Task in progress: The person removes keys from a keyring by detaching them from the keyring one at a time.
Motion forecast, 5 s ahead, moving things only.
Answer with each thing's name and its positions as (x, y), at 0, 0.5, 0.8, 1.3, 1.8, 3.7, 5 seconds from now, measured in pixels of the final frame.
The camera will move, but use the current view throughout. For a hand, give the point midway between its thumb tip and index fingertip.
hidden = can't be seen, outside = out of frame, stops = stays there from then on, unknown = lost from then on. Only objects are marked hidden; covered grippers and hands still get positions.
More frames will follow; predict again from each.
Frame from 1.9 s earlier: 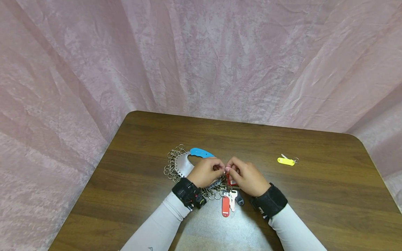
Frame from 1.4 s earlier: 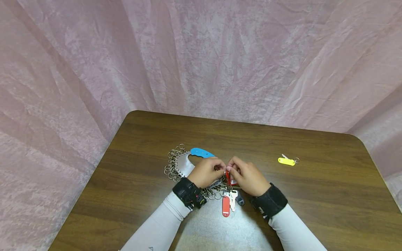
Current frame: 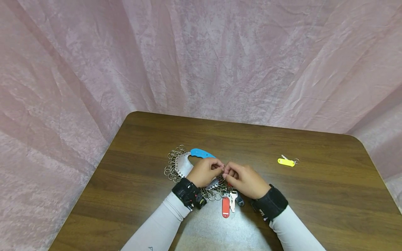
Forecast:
key with red tag: (228, 181) (228, 180) (228, 180) (230, 179) (230, 179) (235, 168) hidden
right hand: (222, 175) (223, 172) (224, 171) (225, 169) (225, 169) (235, 163) unknown

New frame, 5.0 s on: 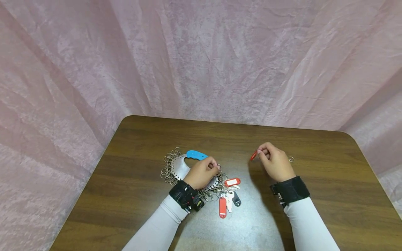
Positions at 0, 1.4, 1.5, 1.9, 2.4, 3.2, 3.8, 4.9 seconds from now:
left hand: (216, 168) (216, 168) (216, 167) (214, 166) (210, 163) (205, 161) unknown

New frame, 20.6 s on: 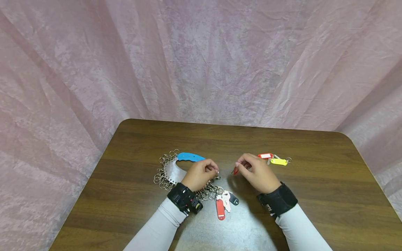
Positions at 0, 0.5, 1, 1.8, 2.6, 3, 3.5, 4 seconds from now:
key with red tag: (236, 171) (244, 164) (257, 159) (265, 164) (265, 168) (264, 167) (264, 165) (264, 163)
right hand: (235, 165) (245, 158) (259, 152) (266, 153) (265, 157) (266, 157) (251, 157) (233, 167)

